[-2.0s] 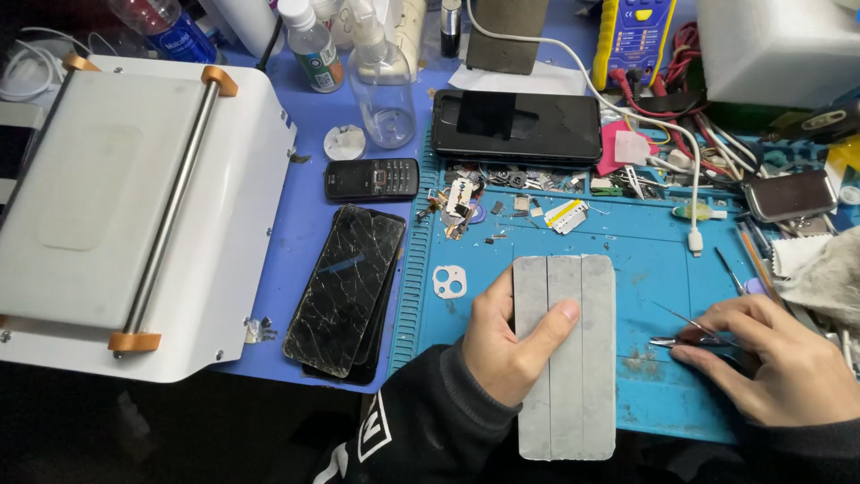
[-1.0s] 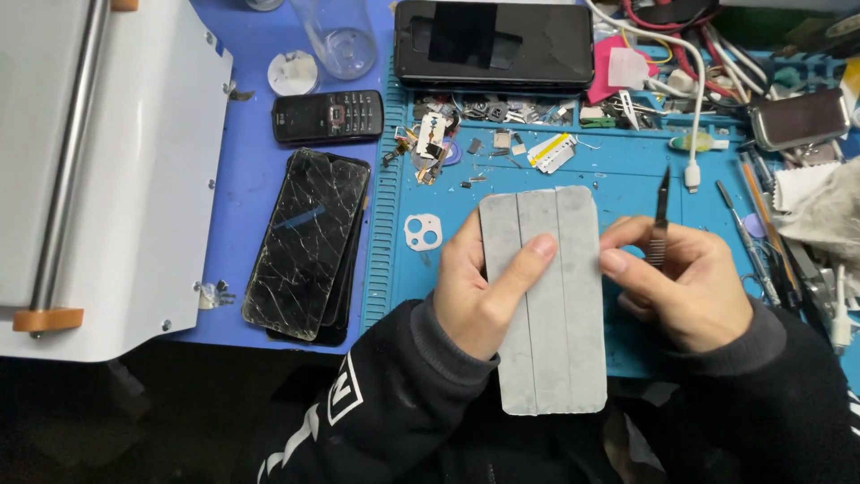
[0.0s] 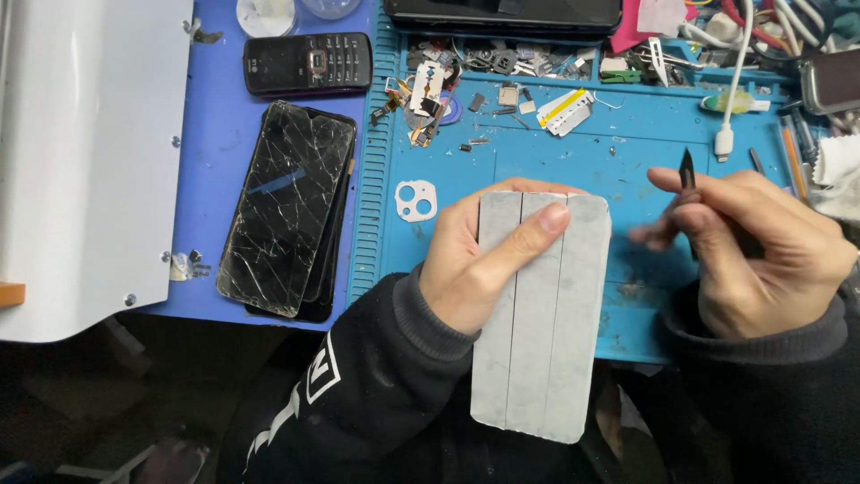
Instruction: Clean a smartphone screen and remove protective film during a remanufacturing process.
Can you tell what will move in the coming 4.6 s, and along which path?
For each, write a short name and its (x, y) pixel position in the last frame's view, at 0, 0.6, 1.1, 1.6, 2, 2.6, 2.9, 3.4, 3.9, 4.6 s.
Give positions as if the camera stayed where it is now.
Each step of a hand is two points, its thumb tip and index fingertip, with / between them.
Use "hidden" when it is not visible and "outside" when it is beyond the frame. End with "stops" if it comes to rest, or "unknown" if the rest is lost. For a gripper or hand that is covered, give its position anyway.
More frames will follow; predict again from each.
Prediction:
smartphone covered in grey tape: (539, 316) (540, 321) (541, 324) (541, 330) (540, 334) (540, 338) (540, 337) (538, 335) stops
metal scalpel: (691, 208) (659, 224) (645, 229) (636, 238) (634, 244) (640, 245) (637, 250) (651, 239) (633, 256) (632, 253)
left hand: (556, 213)/(578, 209) (564, 219)/(580, 210) (569, 225)/(586, 217) (578, 231)/(577, 238) (577, 231)/(580, 241) (579, 238)/(580, 245) (581, 237)/(579, 246) (574, 233)/(577, 243) (575, 233)/(576, 242) (566, 226)/(573, 231)
right hand: (696, 194)/(680, 174) (652, 221)/(642, 206) (642, 223)/(636, 208) (644, 228)/(633, 217) (636, 233)/(633, 226) (648, 227)/(643, 228) (644, 236)/(636, 234) (655, 225)/(648, 227) (636, 241)/(631, 240) (637, 246)/(625, 235)

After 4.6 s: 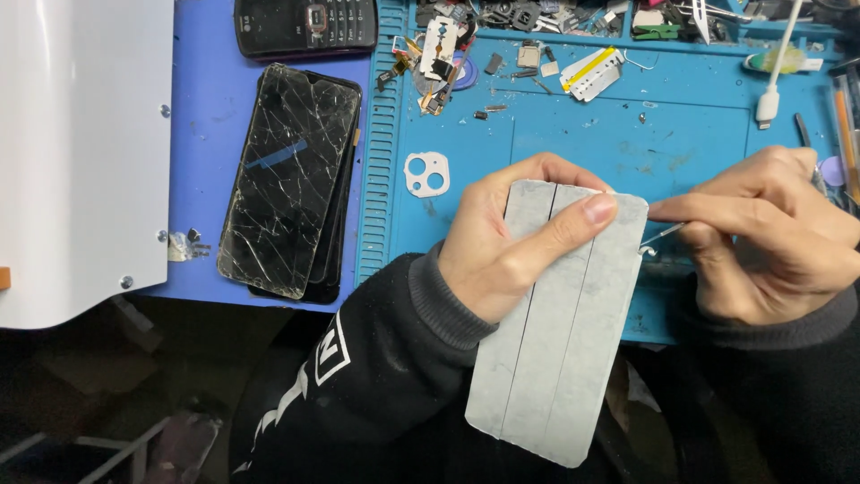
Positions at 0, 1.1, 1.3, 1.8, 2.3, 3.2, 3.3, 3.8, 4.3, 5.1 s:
smartphone covered in grey tape: (556, 323) (558, 328) (558, 327) (557, 327) (553, 323) (551, 313) (551, 313) (557, 297) (585, 250) (571, 258)
metal scalpel: (671, 231) (662, 237) (656, 255) (672, 262) (644, 270) (633, 279) (633, 280) (715, 185) (730, 157) (662, 239)
left hand: (603, 208)/(608, 210) (606, 218)/(607, 222) (606, 216)/(605, 223) (599, 207)/(599, 215) (595, 207)/(595, 215) (585, 196)/(588, 199) (587, 197)/(586, 199) (592, 188)/(587, 187) (603, 210)/(613, 191) (580, 205)/(608, 189)
right hand: (677, 224)/(664, 210) (666, 222)/(671, 217) (666, 243)/(658, 231) (669, 259)/(662, 249) (649, 256)/(650, 237) (633, 264)/(636, 257) (632, 268)/(635, 261) (698, 208)/(683, 179) (682, 179)/(660, 171) (691, 238)/(674, 226)

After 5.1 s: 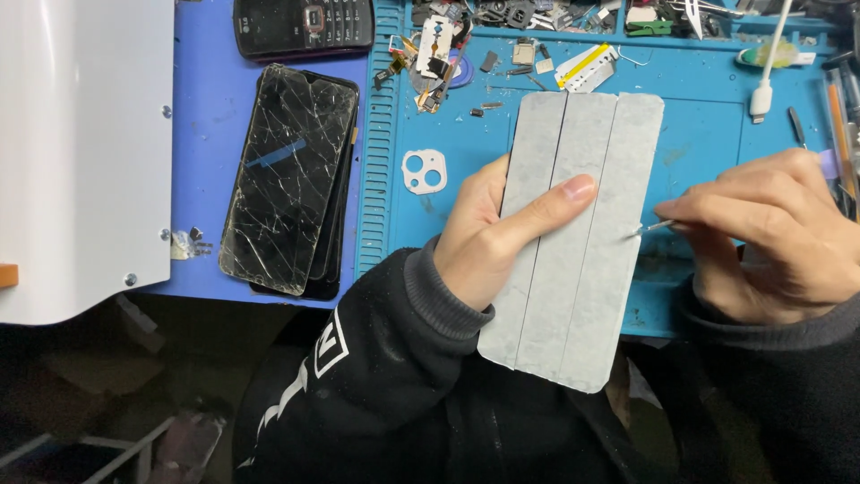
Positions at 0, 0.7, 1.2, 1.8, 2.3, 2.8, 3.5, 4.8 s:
metal scalpel: (661, 225) (661, 246) (669, 237) (659, 249) (670, 242) (659, 251) (673, 246) (660, 243)
left hand: (578, 187)/(606, 173) (613, 214)/(621, 190) (605, 208)/(619, 183) (616, 219)/(622, 192) (614, 213)/(621, 183) (619, 218)/(622, 187) (616, 210)/(622, 181) (614, 211)/(621, 182)
right hand: (690, 223)/(673, 210) (698, 238)/(673, 223) (693, 224)/(680, 212) (678, 245)/(667, 233) (690, 223)/(671, 213) (672, 249)/(665, 228) (697, 224)/(681, 208) (683, 223)/(662, 217)

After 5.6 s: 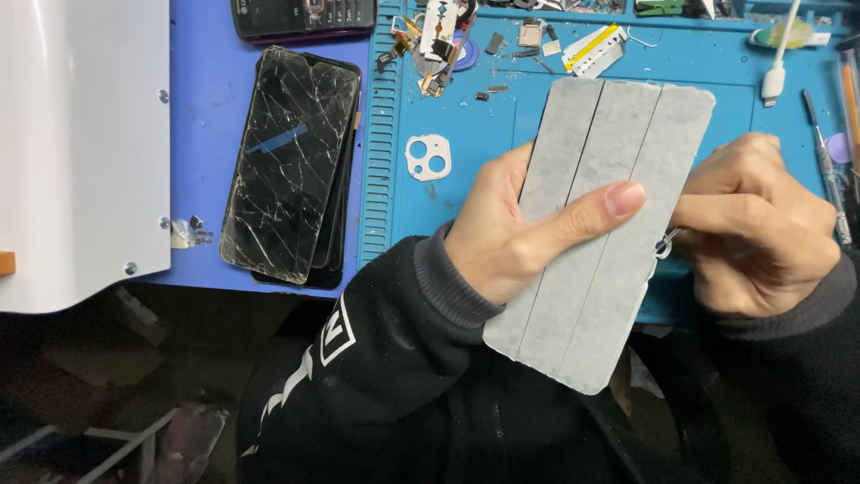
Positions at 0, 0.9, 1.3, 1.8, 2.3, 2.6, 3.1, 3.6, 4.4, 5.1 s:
smartphone covered in grey tape: (597, 234) (594, 227) (590, 225) (574, 213) (585, 217) (580, 209) (585, 210) (577, 201) (581, 196) (575, 191)
metal scalpel: (669, 237) (678, 253) (657, 251) (705, 208) (648, 266) (654, 245) (649, 265) (681, 260) (634, 286) (641, 269)
left hand: (628, 202)/(633, 175) (618, 189)/(625, 181) (618, 187)/(627, 172) (599, 170)/(608, 153) (612, 177)/(619, 171) (599, 160)/(612, 163) (613, 167)/(622, 166) (600, 153)/(610, 147) (603, 159)/(609, 161) (603, 159)/(605, 139)
right hand: (691, 217)/(672, 210) (689, 244)/(662, 237) (687, 227)/(663, 222) (706, 229)/(686, 217) (665, 250)/(656, 235) (662, 274)/(646, 257) (659, 248)/(656, 233) (686, 242)/(666, 233) (649, 284)/(639, 265) (657, 254)/(646, 239)

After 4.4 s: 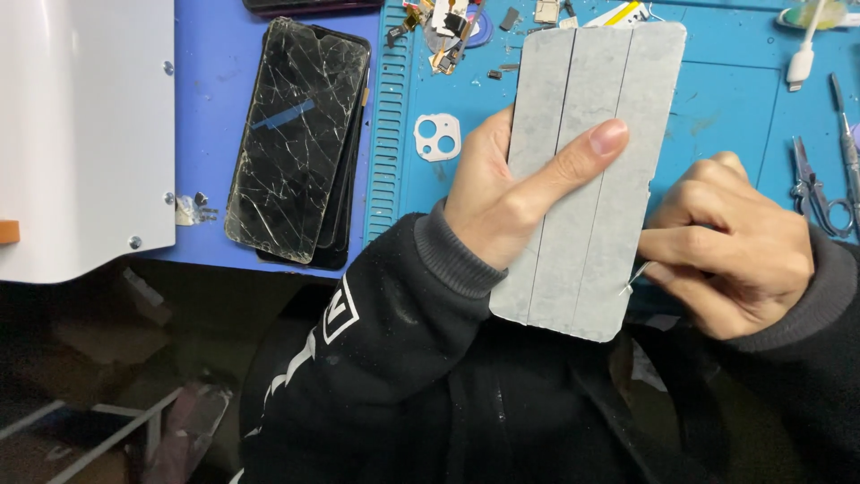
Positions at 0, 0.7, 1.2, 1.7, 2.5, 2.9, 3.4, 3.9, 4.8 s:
smartphone covered in grey tape: (586, 180) (580, 176) (579, 168) (572, 158) (603, 94) (617, 106) (594, 94) (595, 92) (582, 75)
metal scalpel: (638, 274) (645, 257) (641, 270) (654, 236) (676, 175) (668, 199) (699, 185) (653, 210) (705, 215)
left hand: (610, 140)/(615, 144) (610, 141)/(612, 122) (601, 133)/(608, 114) (599, 123)/(604, 96) (598, 127)/(608, 118) (607, 138)/(618, 120) (595, 124)/(603, 108) (589, 117)/(603, 103) (589, 100)/(601, 80)
right hand: (654, 273)/(644, 252) (663, 242)/(651, 226) (664, 265)/(656, 240) (650, 202)/(648, 179) (696, 178)/(683, 152) (681, 190)/(669, 176) (714, 175)/(709, 174) (666, 202)/(655, 193) (710, 206)/(709, 199)

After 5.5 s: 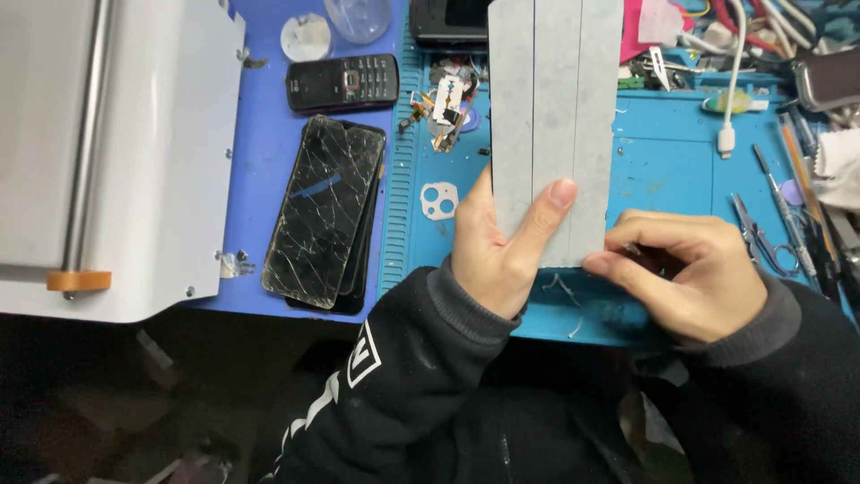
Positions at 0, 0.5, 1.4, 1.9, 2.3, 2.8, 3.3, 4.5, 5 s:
smartphone covered in grey tape: (554, 128) (554, 130) (500, 147) (498, 236) (529, 233) (540, 229) (550, 237) (562, 236) (517, 206)
metal scalpel: (652, 255) hidden hidden (695, 243) stops
thin trimmed tape strip: (567, 298) (567, 298) (567, 298) (567, 298) (569, 320) (681, 285) (723, 291) (822, 325) hidden
left hand: (564, 188)/(560, 157) (574, 187)/(566, 153) (522, 188)/(520, 163) (501, 285)/(491, 231) (521, 283)/(510, 240) (526, 282)/(517, 239) (532, 289)/(524, 247) (555, 284)/(550, 240) (525, 265)/(520, 218)
right hand: (598, 265)/(608, 262) (614, 260)/(610, 253) (634, 275)/(627, 236) (600, 327)/(594, 272) (578, 306)/(571, 285) (742, 271)/(742, 247) (773, 276)/(733, 274) (853, 317)/(838, 306) unknown

